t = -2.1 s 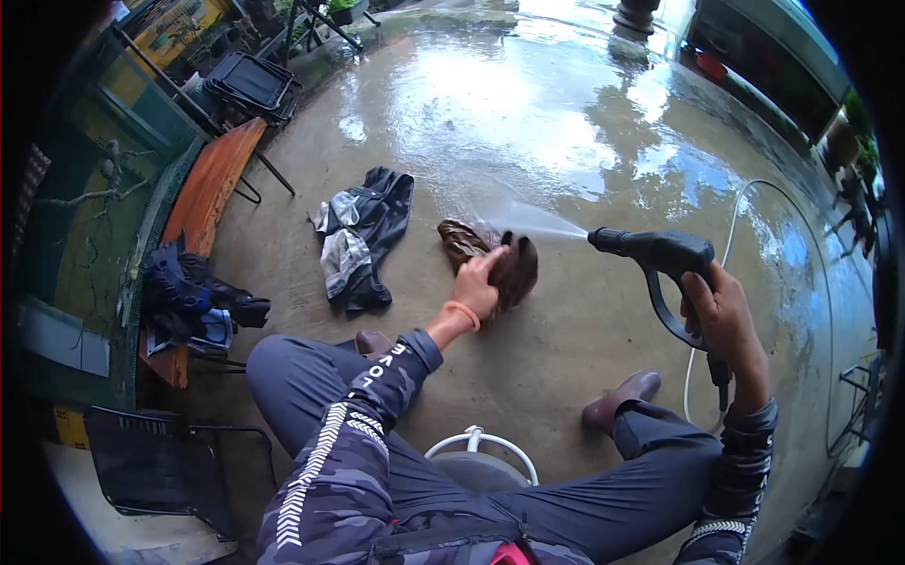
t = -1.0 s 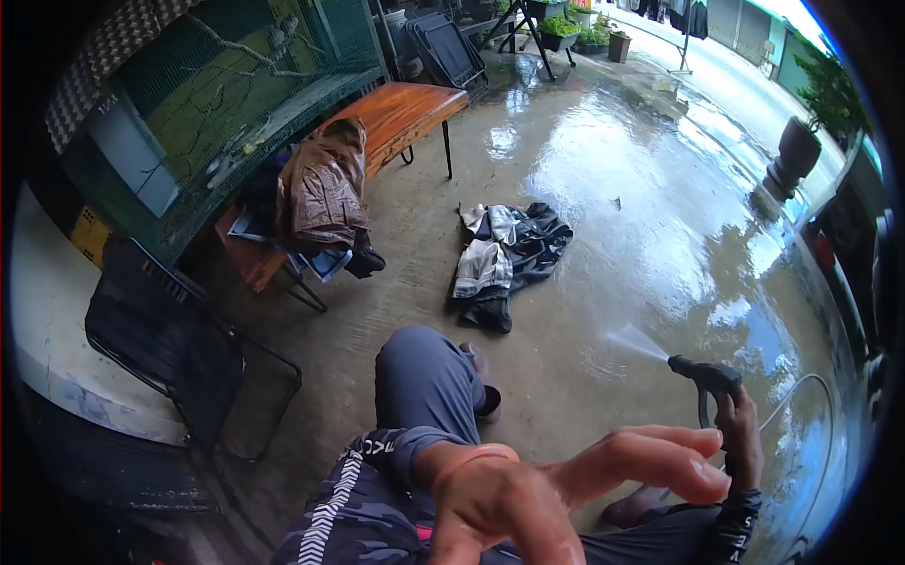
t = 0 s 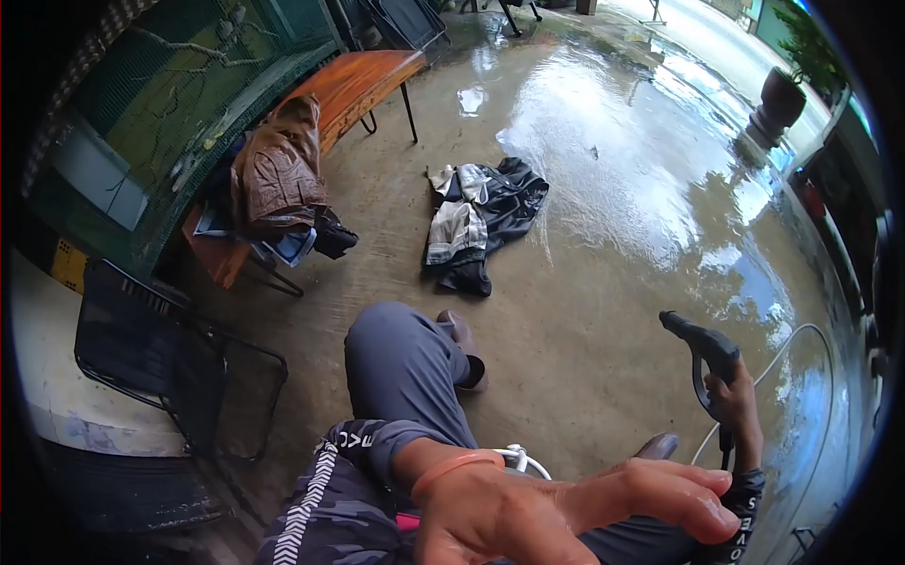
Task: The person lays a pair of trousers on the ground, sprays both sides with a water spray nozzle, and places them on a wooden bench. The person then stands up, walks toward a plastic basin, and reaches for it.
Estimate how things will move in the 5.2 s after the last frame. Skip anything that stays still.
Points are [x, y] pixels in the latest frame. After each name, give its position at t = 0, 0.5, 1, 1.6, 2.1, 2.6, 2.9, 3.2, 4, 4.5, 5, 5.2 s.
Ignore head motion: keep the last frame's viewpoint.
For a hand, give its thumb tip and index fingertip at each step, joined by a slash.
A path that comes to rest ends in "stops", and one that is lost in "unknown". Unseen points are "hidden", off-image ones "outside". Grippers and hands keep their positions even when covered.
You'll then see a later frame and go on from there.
black leather trousers: [481, 219] [481, 219] [481, 219] [480, 219] [481, 221] [485, 225] [530, 287] [550, 325] [560, 322] [614, 264] [680, 211] [633, 284]
black water spray nozzle: [706, 343] [660, 403] [651, 425] stops
left hand: outside [439, 540]/[642, 526] [384, 380]/[504, 355] [394, 211]/[429, 205] [394, 223]/[485, 253] [376, 230]/[455, 265] [401, 270]/[467, 313] [530, 246]/[536, 250] [517, 261]/[512, 251] [533, 54]/[538, 55] outside [532, 77]/[517, 78]
right hand: [714, 375]/[717, 357] [665, 422]/[678, 397] [625, 379]/[635, 351] [475, 250]/[488, 253] [472, 256]/[487, 249] [521, 277]/[526, 282] [621, 339]/[618, 335] [575, 394]/[583, 396] [632, 359]/[638, 350] [771, 262]/[771, 256] unknown

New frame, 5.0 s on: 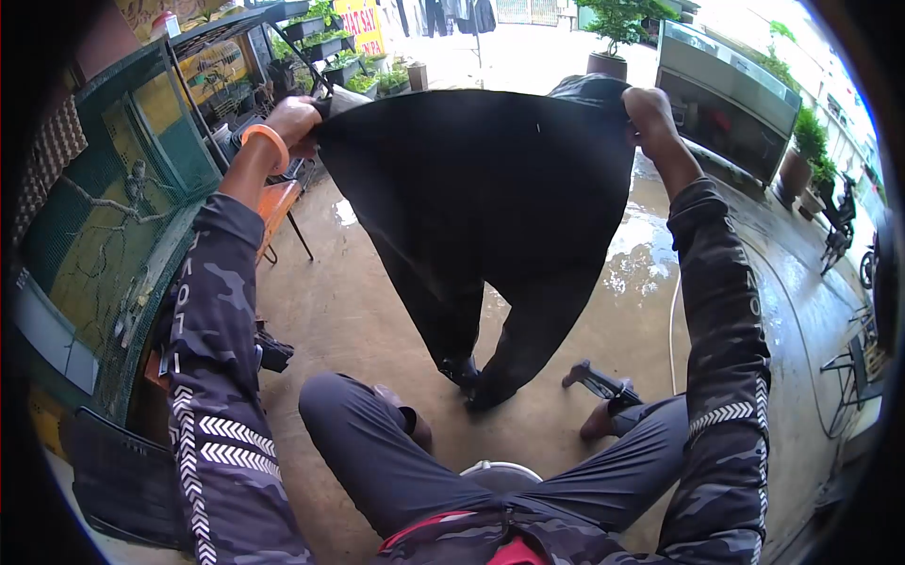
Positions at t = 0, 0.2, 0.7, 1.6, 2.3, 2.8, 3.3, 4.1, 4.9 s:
black leather trousers: [481, 212] [480, 274] [471, 145] [470, 244] [480, 285] [482, 302] stops
black water spray nozzle: [595, 380] [595, 380] [595, 380] [595, 380] [595, 380] [586, 386] [585, 296] [594, 333] [595, 345]
left hand: [321, 122]/[326, 118] [354, 181]/[349, 184] [271, 65]/[264, 56] [344, 143]/[352, 137] [377, 360]/[389, 351] [423, 356]/[432, 337] [436, 350]/[446, 329] [447, 355]/[458, 336] [443, 358]/[454, 338]
right hand: [627, 93]/[620, 93] [607, 156]/[603, 152] [630, 12]/[628, 14] [605, 140]/[590, 135] [594, 335]/[586, 319] [587, 384]/[595, 386] [591, 300]/[597, 315] [600, 325]/[604, 320] [601, 329]/[603, 327]

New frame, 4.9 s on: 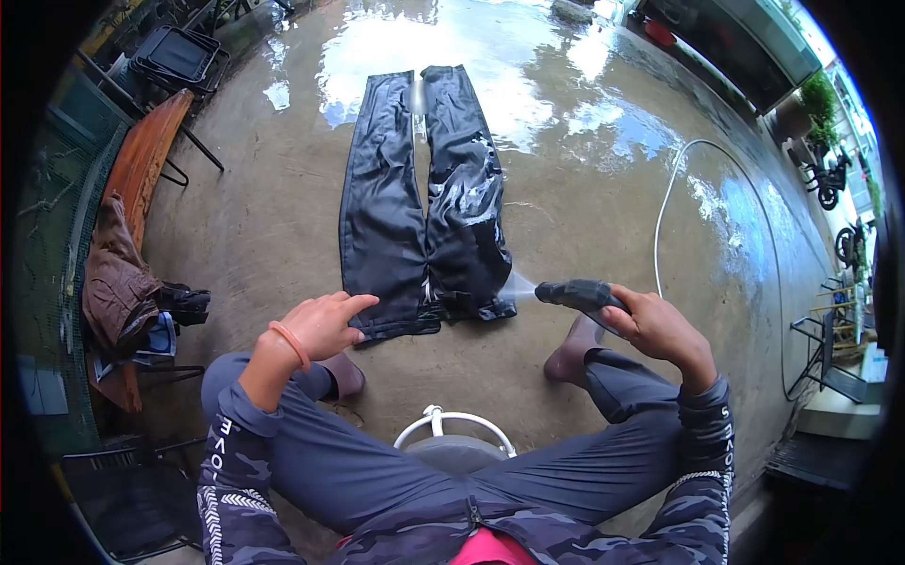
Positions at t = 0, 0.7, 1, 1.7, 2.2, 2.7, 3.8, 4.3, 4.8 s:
black water spray nozzle: [580, 295] [572, 284] [534, 295] [522, 294] [539, 236] [540, 255] [511, 256] [456, 293] [405, 274]
left hand: [359, 338]/[373, 300] [451, 340]/[458, 316] [444, 335]/[451, 320] [438, 328]/[441, 317] [480, 342]/[488, 315] [483, 334]/[488, 318] [463, 322]/[468, 316] [403, 339]/[401, 312] [402, 336]/[402, 318]
right hand: [603, 310]/[602, 295] [596, 302]/[595, 285] [558, 316]/[560, 292] [541, 325]/[544, 298] [558, 255]/[563, 242] [555, 264]/[563, 255] [527, 272]/[534, 251] [474, 312]/[478, 279] [421, 300]/[425, 258]

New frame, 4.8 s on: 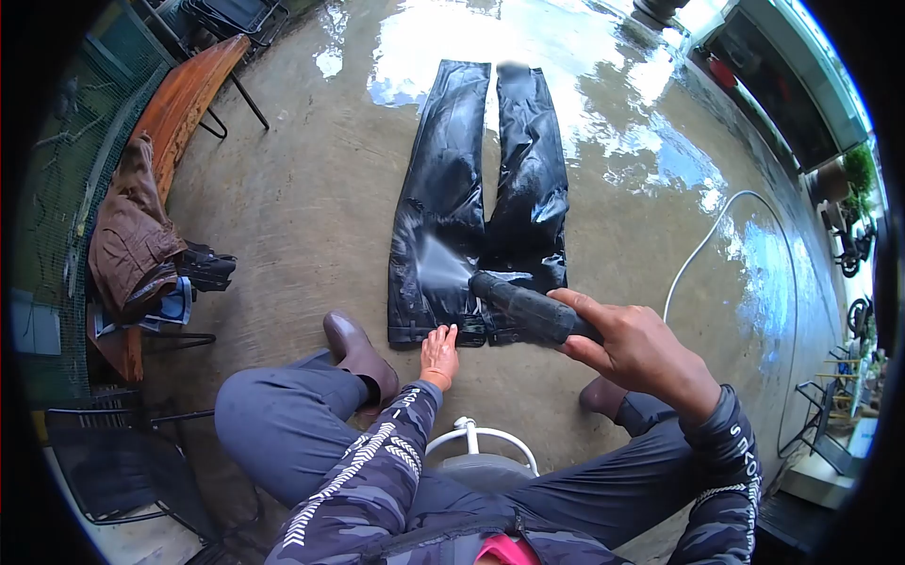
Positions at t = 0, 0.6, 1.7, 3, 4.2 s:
black water spray nozzle: [534, 311] [487, 352] [495, 324] [476, 308] [532, 326]
left hand: [452, 345]/[455, 326] [390, 325]/[378, 315] [400, 318]/[394, 317] [426, 322]/[430, 313] [406, 286]/[402, 289]
right hand: [558, 348]/[559, 296] [512, 383]/[509, 336] [518, 351]/[522, 306] [498, 339]/[501, 294] [564, 364]/[560, 316]

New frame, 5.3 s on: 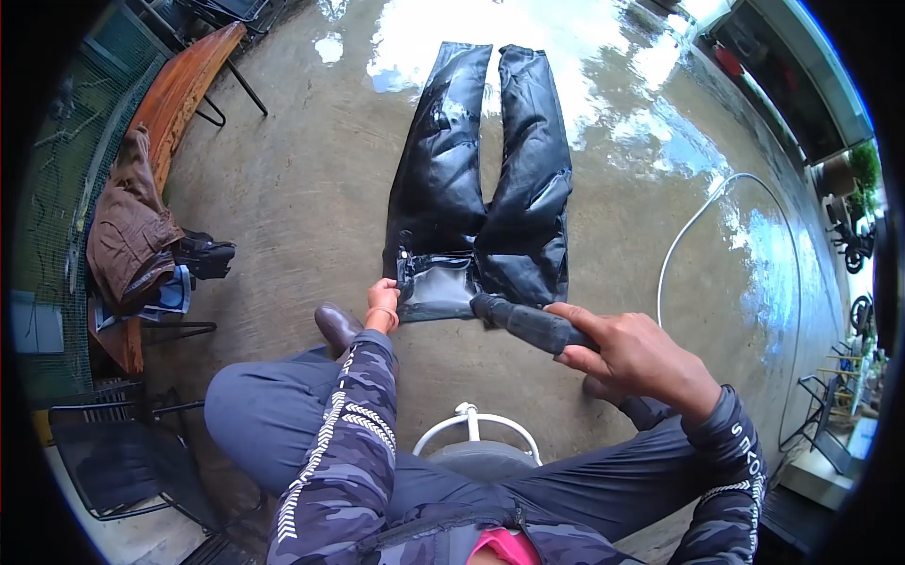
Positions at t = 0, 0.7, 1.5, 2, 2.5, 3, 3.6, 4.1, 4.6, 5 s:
black leather trousers: [482, 198] [505, 195] [523, 183] [512, 185] [506, 190] stops
black water spray nozzle: [532, 325] [646, 317] [682, 316] [645, 328] [640, 340] [679, 300] [675, 277] [665, 233] [622, 267] [605, 239]
left hand: [398, 291]/[398, 283] [503, 324]/[513, 309] [518, 283]/[521, 283] [529, 270]/[531, 266] [521, 273]/[525, 269] [498, 309]/[508, 311] [567, 341]/[566, 303] [560, 339]/[558, 303] [546, 348]/[547, 307] [477, 275]/[465, 247]
right hand: [556, 361]/[553, 312] [667, 338]/[664, 314] [701, 342]/[702, 314] [669, 359]/[665, 324] [666, 372]/[660, 330] [703, 334]/[702, 297] [693, 307]/[693, 280] [681, 261]/[685, 239] [642, 284]/[642, 266] [627, 266]/[627, 236]

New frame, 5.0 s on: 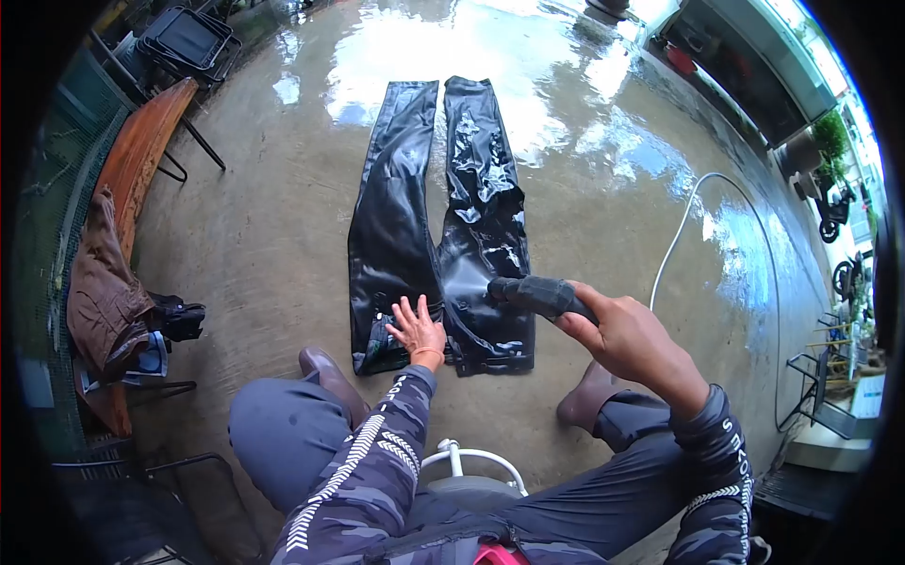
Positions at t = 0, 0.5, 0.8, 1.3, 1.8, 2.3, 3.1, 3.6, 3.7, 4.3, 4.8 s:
black leather trousers: [440, 237] [430, 235] [431, 241] [431, 241] [431, 241] [431, 241] [431, 241] [431, 241] [436, 247] [452, 259] [469, 265]
black water spray nozzle: [539, 295] [459, 327] [438, 275] [386, 249] [414, 258] [427, 246] [562, 247] [560, 263] [563, 278] [590, 252] [575, 313]
left hand: [435, 322]/[420, 297] [424, 351]/[427, 333] [433, 356]/[428, 334] [433, 352]/[424, 329] [392, 346]/[363, 318] [448, 374]/[438, 326] [483, 368]/[501, 341] [490, 355]/[504, 341] [488, 352]/[503, 338] [516, 391]/[530, 379] [504, 364]/[504, 332]
right hand: [561, 321]/[563, 287] [487, 354]/[491, 314] [460, 308]/[471, 270] [400, 281]/[414, 255] [429, 277]/[446, 262] [445, 265]/[459, 255] [577, 261]/[587, 253] [578, 285]/[584, 263] [584, 296]/[589, 276] [609, 278]/[615, 259] [593, 337]/[595, 316]

